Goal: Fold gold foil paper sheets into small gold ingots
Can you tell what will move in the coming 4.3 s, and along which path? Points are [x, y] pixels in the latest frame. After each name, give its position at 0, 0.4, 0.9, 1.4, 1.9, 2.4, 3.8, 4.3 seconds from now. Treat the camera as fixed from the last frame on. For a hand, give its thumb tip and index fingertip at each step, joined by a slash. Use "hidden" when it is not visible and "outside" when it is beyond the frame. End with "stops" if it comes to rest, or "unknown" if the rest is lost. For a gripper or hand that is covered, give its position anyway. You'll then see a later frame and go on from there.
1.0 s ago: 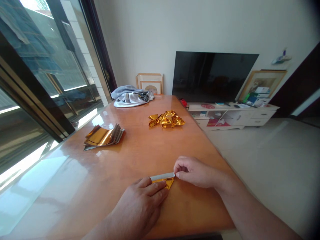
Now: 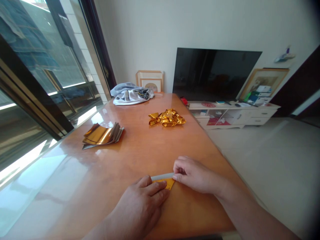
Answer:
folded gold foil paper: [164, 180] [164, 181] [165, 183] [167, 188] [168, 188] [167, 192] [166, 190] [161, 185]
left hand: [162, 203]/[174, 197] [162, 204]/[174, 198] [162, 203]/[173, 199] [158, 201]/[165, 193] [157, 201]/[165, 191] [159, 202]/[165, 193] [162, 212]/[172, 206] [165, 214]/[173, 204]
right hand: [177, 176]/[180, 177] [176, 177]/[180, 176] [175, 176]/[178, 177] [176, 193]/[172, 191] [173, 208]/[169, 202] [172, 221]/[161, 208] [176, 195]/[171, 196] [170, 183]/[166, 178]

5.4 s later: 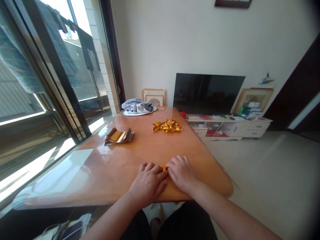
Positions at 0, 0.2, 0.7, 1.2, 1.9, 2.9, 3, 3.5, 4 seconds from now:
folded gold foil paper: [165, 169] [164, 169] [164, 169] [164, 169] [164, 169] [147, 222] [146, 231] outside [145, 239]
left hand: [167, 181]/[170, 176] [167, 181]/[171, 176] [167, 181]/[172, 175] [167, 182]/[170, 175] [166, 183]/[171, 176] [152, 214]/[151, 207] [149, 223]/[150, 212] [129, 237]/[150, 224] [119, 223]/[149, 209]
right hand: [169, 169]/[170, 172] [170, 168]/[170, 171] [168, 165]/[170, 167] [167, 167]/[169, 167] [166, 168]/[167, 169] [158, 216]/[159, 217] [158, 224]/[160, 224] [159, 234]/[161, 233] [158, 231]/[161, 229]

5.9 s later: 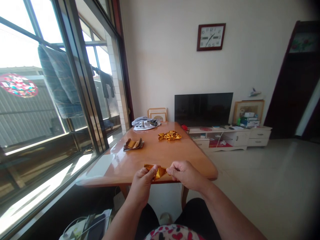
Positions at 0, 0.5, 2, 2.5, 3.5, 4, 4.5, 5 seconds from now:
folded gold foil paper: [158, 172] [156, 172] [161, 178] [161, 176] [165, 177] [162, 169] stops
left hand: [158, 167]/[162, 169] [156, 167]/[158, 171] [159, 170]/[161, 176] [152, 165]/[160, 175] [160, 170]/[159, 169] [160, 169]/[161, 166] [160, 168]/[161, 168] [161, 167]/[161, 171]
right hand: [168, 169]/[172, 177] [176, 161]/[177, 169] [164, 172]/[167, 177] [165, 172]/[167, 176] [165, 169]/[166, 173] [166, 168]/[166, 172] [165, 169]/[166, 175] [166, 169]/[167, 175]

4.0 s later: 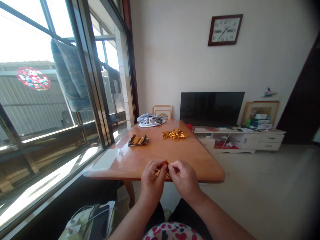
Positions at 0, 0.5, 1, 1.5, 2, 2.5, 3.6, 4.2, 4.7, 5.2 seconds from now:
folded gold foil paper: [167, 167] [167, 165] [167, 166] [167, 168] [167, 169] [168, 175] [171, 183] [170, 181] [165, 176] [168, 176]
left hand: [165, 166]/[166, 164] [166, 165]/[166, 166] [167, 164]/[166, 169] [168, 166]/[165, 169] [166, 164]/[165, 171] [166, 166]/[166, 168] [168, 166]/[166, 173] [166, 165]/[167, 173] [161, 163]/[160, 168] [162, 166]/[161, 162]
right hand: [171, 167]/[171, 170] [171, 167]/[172, 174] [172, 168]/[172, 174] [171, 168]/[172, 175] [171, 169]/[171, 175] [171, 170]/[171, 175] [169, 170]/[171, 175] [169, 171]/[171, 175] [169, 172]/[172, 177] [173, 173]/[174, 178]

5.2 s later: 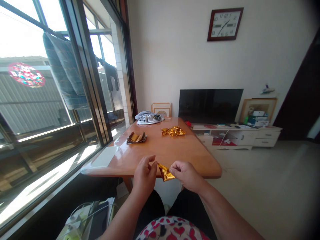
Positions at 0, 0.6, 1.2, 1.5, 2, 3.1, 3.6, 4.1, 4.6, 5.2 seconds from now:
folded gold foil paper: [166, 173] [170, 176] [169, 172] [168, 168] [169, 165] [168, 164] [169, 165] [171, 170] [172, 176] [172, 179]
left hand: [159, 163]/[159, 160] [167, 174]/[170, 178] [169, 169]/[169, 172] [169, 166]/[169, 166] [171, 166]/[171, 163] [171, 165]/[171, 162] [171, 166]/[171, 162] [173, 167]/[173, 165] [174, 167]/[173, 173] [176, 168]/[171, 177]
right hand: [170, 170]/[172, 174] [174, 171]/[175, 175] [176, 163]/[174, 167] [179, 162]/[176, 162] [173, 165]/[171, 164] [171, 164]/[170, 166] [173, 162]/[172, 166] [174, 162]/[172, 163] [174, 164]/[173, 167] [173, 165]/[172, 168]

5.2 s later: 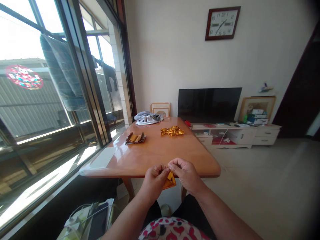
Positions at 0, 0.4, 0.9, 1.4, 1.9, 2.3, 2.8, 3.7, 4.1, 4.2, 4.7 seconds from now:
folded gold foil paper: [170, 179] [170, 178] [170, 174] [172, 172] [170, 169] [169, 169] [169, 166] [168, 166] [166, 163] [166, 164] [164, 164]
left hand: [173, 168]/[168, 177] [173, 169]/[168, 178] [167, 165]/[168, 180] [169, 171]/[169, 181] [167, 173]/[167, 174] [166, 172]/[167, 172] [164, 171]/[166, 168] [162, 170]/[166, 166] [162, 169]/[159, 162] stops
right hand: [171, 165]/[170, 168] [172, 163]/[170, 169] [174, 161]/[173, 166] [177, 159]/[176, 165] [178, 158]/[175, 162] [181, 156]/[176, 158] [176, 162]/[176, 161] [177, 168]/[177, 166] [175, 165]/[176, 165] [174, 165]/[175, 165] [172, 168]/[173, 167]

